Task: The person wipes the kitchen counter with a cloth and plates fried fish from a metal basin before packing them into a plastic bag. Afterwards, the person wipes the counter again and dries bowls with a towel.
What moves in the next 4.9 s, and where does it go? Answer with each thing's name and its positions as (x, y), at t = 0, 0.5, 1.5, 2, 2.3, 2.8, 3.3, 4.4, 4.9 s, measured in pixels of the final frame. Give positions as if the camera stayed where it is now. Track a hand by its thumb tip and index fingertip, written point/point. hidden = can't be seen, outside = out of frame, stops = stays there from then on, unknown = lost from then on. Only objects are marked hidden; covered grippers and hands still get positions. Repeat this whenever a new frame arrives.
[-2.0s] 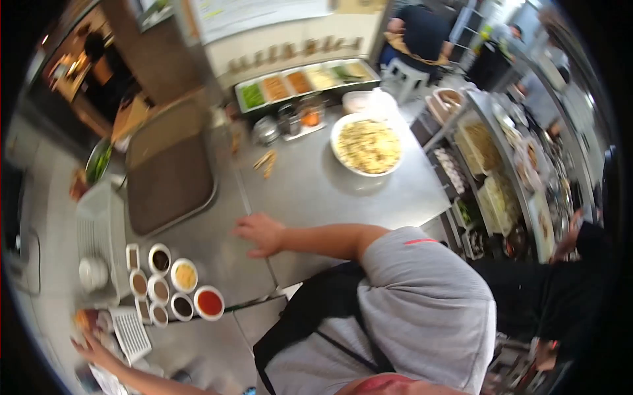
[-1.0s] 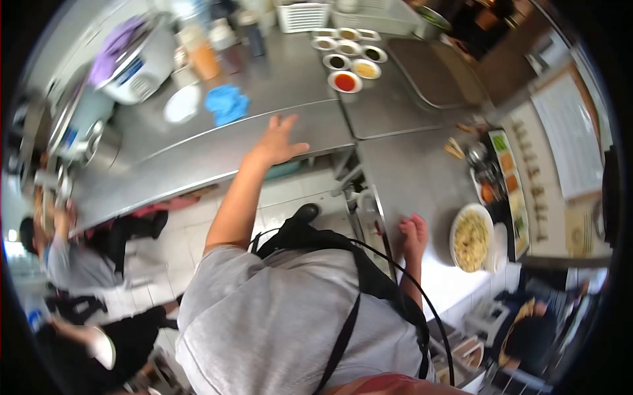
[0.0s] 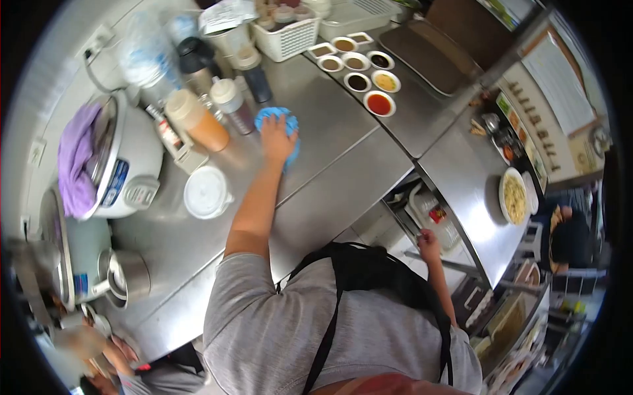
blue cleaning cloth: (278, 130) (345, 156) (311, 94) (257, 240) (187, 307) (154, 307) (150, 268) (168, 288) (133, 328)
steel pot with strainer and paddle: (123, 277) (123, 277) (123, 277) (123, 277) (123, 277) (123, 273) (143, 254) (138, 240) (127, 239)
left hand: (295, 132)/(282, 115) (359, 158)/(362, 143) (318, 97)/(310, 82) (267, 265)/(249, 252) (182, 312)/(169, 315) (143, 312)/(132, 313) (136, 277)/(123, 268) (156, 308)/(143, 294) (127, 328)/(120, 328)
right hand: (420, 237)/(420, 232) (406, 287)/(407, 285) (423, 253)/(422, 252) (409, 237)/(405, 234) (321, 254)/(312, 243) (134, 305)/(125, 295) (152, 282)/(145, 276) (144, 270)/(138, 264) (129, 272)/(124, 265)

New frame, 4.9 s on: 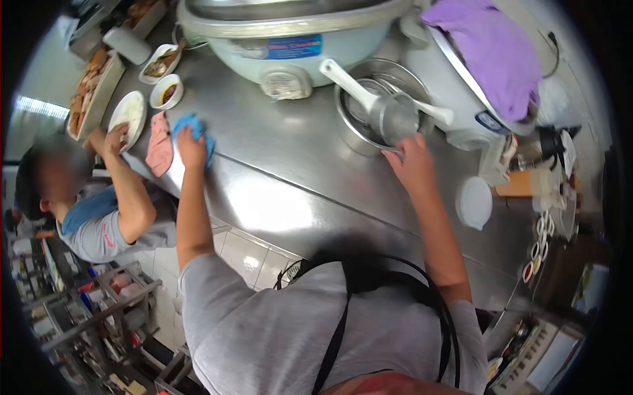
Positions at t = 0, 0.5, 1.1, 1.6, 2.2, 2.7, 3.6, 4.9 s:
blue cleaning cloth: (193, 136) (394, 189) (437, 159) hidden hidden hidden hidden hidden
steel pot with strainer and paddle: (384, 109) (371, 102) (371, 102) hidden hidden hidden hidden hidden
left hand: (200, 137)/(189, 125) (392, 208)/(407, 189) (444, 166)/(443, 148) unknown
right hand: (388, 154)/(400, 146) (430, 241)/(446, 225) (415, 344)/(422, 343) unknown

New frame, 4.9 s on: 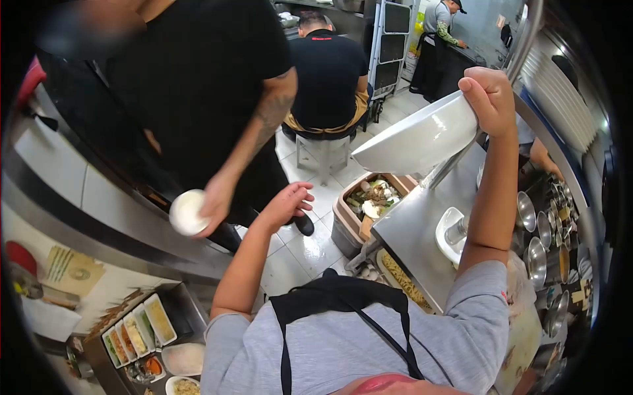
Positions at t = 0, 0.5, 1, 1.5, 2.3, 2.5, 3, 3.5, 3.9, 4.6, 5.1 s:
large white deep plate: (420, 136) (350, 83) (290, 57) (236, 51) (236, 48) (248, 43) (278, 31) (297, 22) (307, 17) stops
left hand: (304, 188)/(311, 188) (253, 149)/(256, 147) (214, 150)/(220, 150) (212, 84)/(224, 85) (220, 45)/(225, 46) (233, 37)/(238, 39) (264, 24)/(270, 26) (283, 16)/(290, 18) (294, 12)/(301, 14) (300, 9)/(307, 11) (300, 11)/(307, 14)
right hand: (459, 78)/(478, 97) (363, 45)/(379, 52) (292, 34)/(301, 34) (235, 42)/(241, 41) outside outside outside outside outside outside outside

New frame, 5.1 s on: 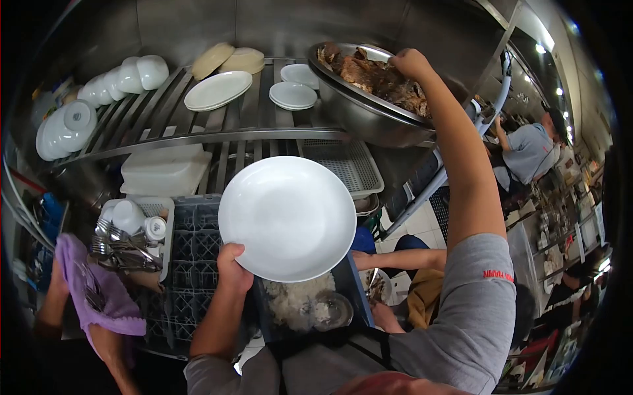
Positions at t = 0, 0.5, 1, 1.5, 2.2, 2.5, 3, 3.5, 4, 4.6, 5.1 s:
large white deep plate: (287, 218) (262, 219) (266, 204) (277, 194) (261, 192) (263, 193) (273, 190) (274, 188) (278, 186) (259, 193) (276, 193)
small fried fish: hidden (354, 65) (362, 32) (273, 163) (264, 187) (266, 187) (277, 184) (278, 182) (280, 171) (260, 179) (279, 180)
large fried fish: hidden hidden hidden hidden hidden (395, 82) (384, 54) (302, 90) (271, 199) (254, 207) (272, 208)
long dark fried fish: hidden hidden hidden hidden hidden hidden hidden hidden hidden (386, 83) (394, 55)
left hand: (239, 246)/(249, 219) (221, 251)/(231, 225) (227, 235)/(233, 207) (229, 219)/(240, 192) (218, 224)/(226, 198) (222, 223)/(229, 199) (229, 220)/(238, 194) (230, 217)/(239, 188) (230, 219)/(238, 192) (217, 231)/(220, 207) (233, 228)/(237, 202)
right hand: (389, 60)/(397, 63) (342, 62)/(353, 62) (364, 16)/outside (271, 153)/(255, 117) (397, 64)/(409, 77) (387, 67)/(399, 77) (389, 46)/(398, 40) (312, 69)/(308, 50) (323, 100)/(323, 82) (402, 75)/(412, 75) (410, 25)/(421, 31)

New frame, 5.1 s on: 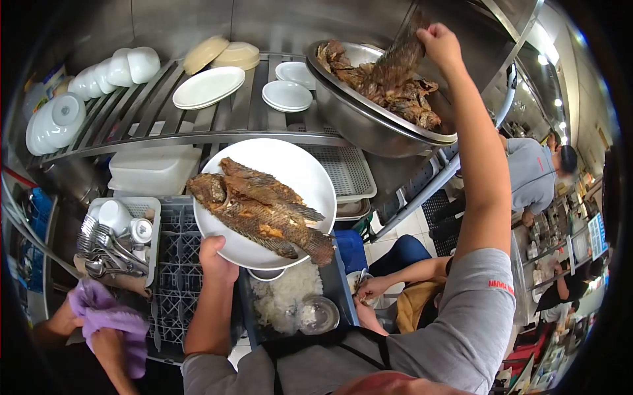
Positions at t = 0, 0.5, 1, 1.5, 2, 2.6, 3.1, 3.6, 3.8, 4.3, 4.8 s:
large white deep plate: (264, 203) (276, 219) (265, 217) (297, 224) (293, 215) (277, 215) (272, 219) (281, 217) (282, 217) (281, 214) (282, 220)
small fried fish: (267, 190) (280, 201) (261, 203) (294, 213) (286, 207) (272, 211) (267, 212) (276, 210) (277, 210) (274, 208) (272, 205)
large fried fish: (259, 218) (269, 233) (262, 235) (294, 241) (293, 236) (271, 240) (268, 241) (277, 237) (278, 237) (283, 232) (284, 232)
long dark fried fish: (398, 59) (380, 53) (324, 186) (317, 162) (310, 193) (297, 193) (294, 200) (303, 198) (305, 199) (328, 191) (326, 199)
broad golden fried fish: hidden hidden hidden hidden hidden hidden (404, 92) (398, 76) (402, 45) (275, 177) (279, 181)
left hand: (219, 240)/(224, 211) (223, 253)/(235, 218) (228, 268)/(227, 232) (267, 268)/(258, 234) (267, 265)/(259, 233) (241, 268)/(238, 232) (239, 267)/(234, 231) (244, 260)/(242, 229) (247, 261)/(244, 227) (255, 262)/(247, 233) (255, 254)/(245, 224)
right hand: (417, 29)/(428, 36) outside (379, 184)/(390, 164) (345, 122)/(343, 113) (369, 187)/(367, 190) (449, 86)/(449, 95) (408, 90)/(420, 90) (413, 67)/(419, 52) (424, 40)/(427, 25) (318, 159)/(316, 138) (321, 177)/(323, 155)

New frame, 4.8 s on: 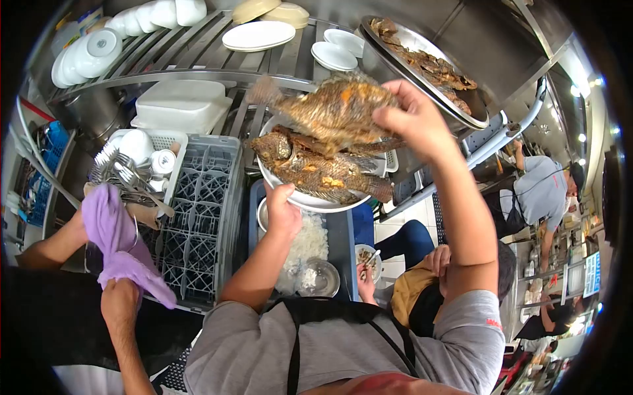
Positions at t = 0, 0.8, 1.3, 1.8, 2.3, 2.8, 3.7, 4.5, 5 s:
large white deep plate: (318, 160) (322, 151) (295, 158) (307, 162) (326, 168) (319, 175) (367, 223) outside outside
small fried fish: (312, 144) (318, 139) (293, 148) (303, 152) (320, 157) (311, 161) (358, 206) outside outside
large fried fish: (318, 172) (347, 176) (315, 179) (325, 181) (341, 196) (335, 199) (341, 235) outside outside
long dark fried fish: (364, 147) (343, 134) (317, 143) (331, 149) (353, 154) (335, 152) (382, 217) outside outside
broad golden fried fish: (334, 112) (307, 165) (280, 175) (292, 178) (307, 187) (299, 194) (320, 228) (493, 388) outside
brown fried fish: hidden hidden (439, 87) (438, 78) (441, 56) (342, 125) (413, 207) outside outside
left hand: (287, 187)/(280, 160) (282, 185)/(281, 159) (255, 193)/(255, 170) (264, 195)/(269, 172) (276, 207)/(281, 175) (273, 216)/(276, 182) (291, 216)/(319, 184) (491, 358)/(494, 360) (453, 383)/(451, 386)
right hand: (375, 114)/(377, 98) (434, 76)/(437, 75) (451, 99)/(453, 94) (457, 103)/(457, 96) (471, 69)/(465, 70) (368, 151)/(380, 128) (435, 229)/(410, 213) outside outside

